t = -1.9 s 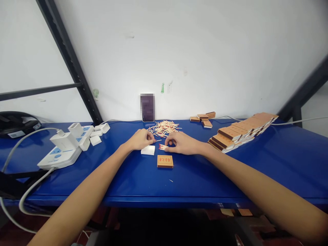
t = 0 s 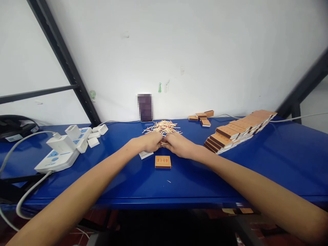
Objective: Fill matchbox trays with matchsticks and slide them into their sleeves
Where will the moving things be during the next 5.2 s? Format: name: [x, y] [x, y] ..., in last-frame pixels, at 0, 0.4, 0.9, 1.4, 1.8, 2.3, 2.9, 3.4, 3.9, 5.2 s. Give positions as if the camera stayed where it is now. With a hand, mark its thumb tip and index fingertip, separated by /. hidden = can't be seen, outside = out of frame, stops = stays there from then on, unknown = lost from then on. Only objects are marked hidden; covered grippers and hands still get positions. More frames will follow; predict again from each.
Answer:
white matchbox tray: [146, 154] [146, 154] [146, 155] [157, 152] [163, 149] stops
small bunch of red-tipped matchsticks: [162, 143] [161, 143] [149, 149] [157, 149] [162, 148] stops
single matchstick: hidden hidden hidden [152, 159] [152, 159] [150, 157] [148, 154] [151, 143] hidden hidden
left hand: [160, 146]/[158, 150] [158, 147]/[157, 150] [148, 153]/[143, 156] [159, 154]/[157, 153] [157, 146]/[157, 147] [155, 163]/[151, 160] [142, 156]/[145, 156] [148, 146]/[149, 147] [156, 136]/[161, 129] [162, 148]/[161, 150]
right hand: [163, 145]/[165, 147] [163, 144]/[163, 145] [149, 150]/[150, 152] [157, 151]/[162, 152] [163, 148]/[164, 149] [172, 147]/[172, 149] [165, 147]/[161, 144] [161, 146]/[161, 148] [171, 150]/[164, 146] [168, 155]/[168, 154]

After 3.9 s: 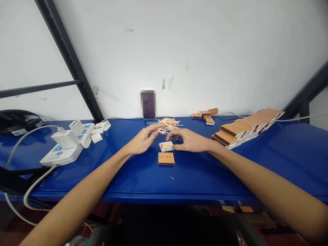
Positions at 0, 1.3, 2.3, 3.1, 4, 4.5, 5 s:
left hand: [160, 132]/[164, 126] [165, 145]/[164, 146] [152, 139]/[153, 139] [154, 139]/[155, 141] [158, 135]/[158, 135] [155, 135]/[153, 135] [155, 136]/[158, 136]
right hand: [174, 146]/[167, 143] [171, 151]/[171, 150] [170, 143]/[166, 138] [165, 132]/[162, 132] [175, 127]/[170, 130] [169, 133]/[168, 137] [172, 136]/[171, 139]

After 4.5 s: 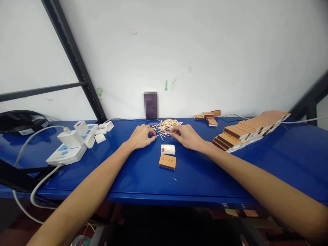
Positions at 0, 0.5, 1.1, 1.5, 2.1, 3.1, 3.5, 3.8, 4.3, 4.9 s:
small bunch of red-tipped matchsticks: hidden hidden hidden hidden hidden [155, 140] [154, 142] [157, 143] [163, 143] [166, 143]
left hand: [157, 136]/[156, 136] [157, 137]/[160, 137] [164, 139]/[164, 139] [165, 138]/[166, 133] [164, 138]/[165, 139] [151, 139]/[156, 141] [151, 140]/[157, 143] [155, 139]/[160, 142] [154, 133]/[161, 131] [162, 142]/[165, 144]
right hand: [171, 134]/[171, 138] [174, 137]/[173, 140] [170, 129]/[167, 131] [174, 137]/[171, 138] [168, 140]/[167, 142] [178, 138]/[178, 140] [163, 141]/[160, 144] [162, 141]/[160, 142] [168, 134]/[162, 136] [168, 137]/[169, 139]

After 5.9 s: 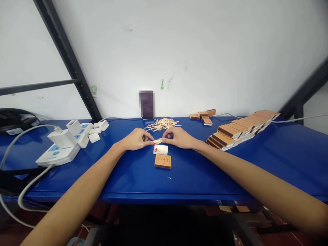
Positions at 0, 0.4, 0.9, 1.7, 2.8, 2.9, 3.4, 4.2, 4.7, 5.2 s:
right hand: [161, 141]/[163, 140] [162, 139]/[163, 138] [164, 141]/[159, 141] [166, 140]/[159, 140] [167, 138]/[159, 140] [167, 138]/[160, 139] [167, 139]/[160, 142] [168, 135]/[162, 137] [168, 137]/[163, 137] [167, 138]/[165, 140]

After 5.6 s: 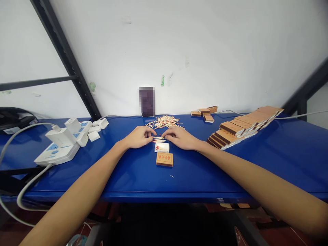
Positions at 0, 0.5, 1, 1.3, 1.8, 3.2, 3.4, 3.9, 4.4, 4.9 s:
small bunch of red-tipped matchsticks: [159, 139] [160, 138] [159, 139] [159, 138] [160, 138] [160, 137] [161, 137] [166, 145] [165, 142] [165, 142]
left hand: [152, 138]/[156, 137] [156, 140]/[160, 136] [159, 143]/[159, 138] [160, 139]/[158, 138] [160, 138]/[158, 139] [160, 137]/[157, 140] [159, 137]/[157, 140] [166, 145]/[165, 147] [161, 147]/[166, 140] [162, 148]/[166, 142]
right hand: [167, 136]/[161, 139] [167, 137]/[166, 139] [164, 139]/[161, 138] [160, 140]/[160, 139] [161, 139]/[162, 141] [164, 138]/[164, 139] [165, 137]/[165, 140] [168, 149]/[171, 151] [169, 144]/[170, 148] [169, 142]/[169, 145]

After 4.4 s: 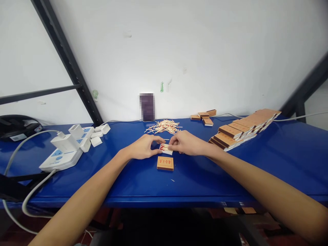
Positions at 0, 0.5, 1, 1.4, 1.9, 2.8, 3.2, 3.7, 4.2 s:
few loose matchsticks: hidden hidden hidden hidden [170, 137] [166, 139] [165, 140] stops
left hand: [162, 151]/[167, 145] [163, 152]/[167, 146] [164, 154]/[163, 150] [158, 140]/[162, 136] [157, 141]/[160, 141] [160, 140]/[161, 139] [162, 140]/[164, 140] [160, 141]/[159, 142] [163, 142]/[161, 142]
right hand: [170, 148]/[171, 152] [170, 146]/[170, 149] [176, 123]/[173, 124] [178, 135]/[178, 138] [177, 139]/[176, 144] [173, 137]/[165, 136] [169, 137]/[164, 139] [169, 134]/[170, 136] [174, 136]/[174, 138]

